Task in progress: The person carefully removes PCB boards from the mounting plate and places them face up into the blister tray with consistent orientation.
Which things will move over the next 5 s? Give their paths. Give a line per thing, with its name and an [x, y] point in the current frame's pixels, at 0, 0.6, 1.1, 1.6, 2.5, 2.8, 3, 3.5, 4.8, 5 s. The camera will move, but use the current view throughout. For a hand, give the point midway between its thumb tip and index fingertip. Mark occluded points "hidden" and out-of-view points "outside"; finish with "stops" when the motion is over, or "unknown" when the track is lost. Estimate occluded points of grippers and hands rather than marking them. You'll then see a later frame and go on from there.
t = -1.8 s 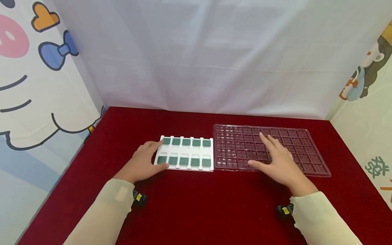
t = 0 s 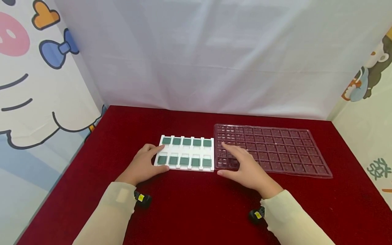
small square green PCB: [207, 163] [207, 163] [207, 163] [207, 163] [207, 163] [208, 163] [207, 164] [209, 163] [218, 164] [220, 163]
right hand: [216, 155] [206, 157] [202, 160] [201, 161] [201, 162] [201, 163] [201, 163] [203, 161] [212, 162] [213, 162]

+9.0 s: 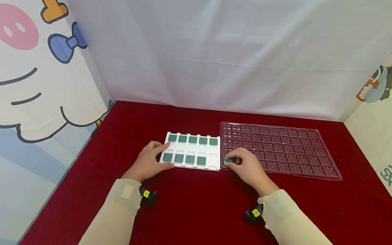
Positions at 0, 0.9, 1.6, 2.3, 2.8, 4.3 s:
right hand: [222, 159] [218, 158] [210, 158] [203, 159] [198, 159] [196, 159]

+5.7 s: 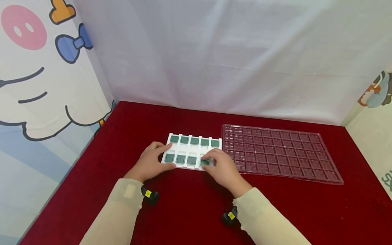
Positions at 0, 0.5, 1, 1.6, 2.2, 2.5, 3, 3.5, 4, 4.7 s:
small square green PCB: [205, 163] [209, 163] [214, 164] [220, 165] [233, 163] [238, 163] [242, 164] stops
right hand: [199, 161] [203, 161] [208, 163] [213, 163] [225, 161] [230, 161] [235, 161] stops

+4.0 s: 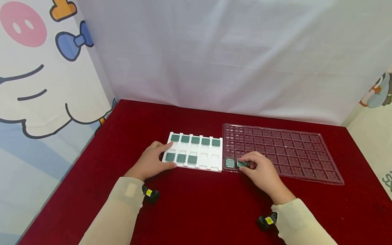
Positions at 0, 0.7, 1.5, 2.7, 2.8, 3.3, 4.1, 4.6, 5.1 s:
right hand: [235, 162] [235, 162] [236, 163] [222, 161] [221, 161] [214, 161] [205, 161] [201, 161] [198, 161]

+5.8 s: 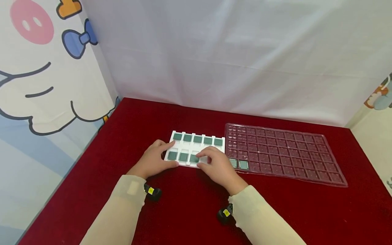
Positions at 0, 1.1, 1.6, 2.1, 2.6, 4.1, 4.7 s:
small square green PCB: [194, 159] [195, 159] [195, 159] [195, 159] [196, 159] [215, 162] [227, 163]
right hand: [194, 158] [191, 159] [190, 158] [190, 158] [192, 158] [209, 161] [221, 161]

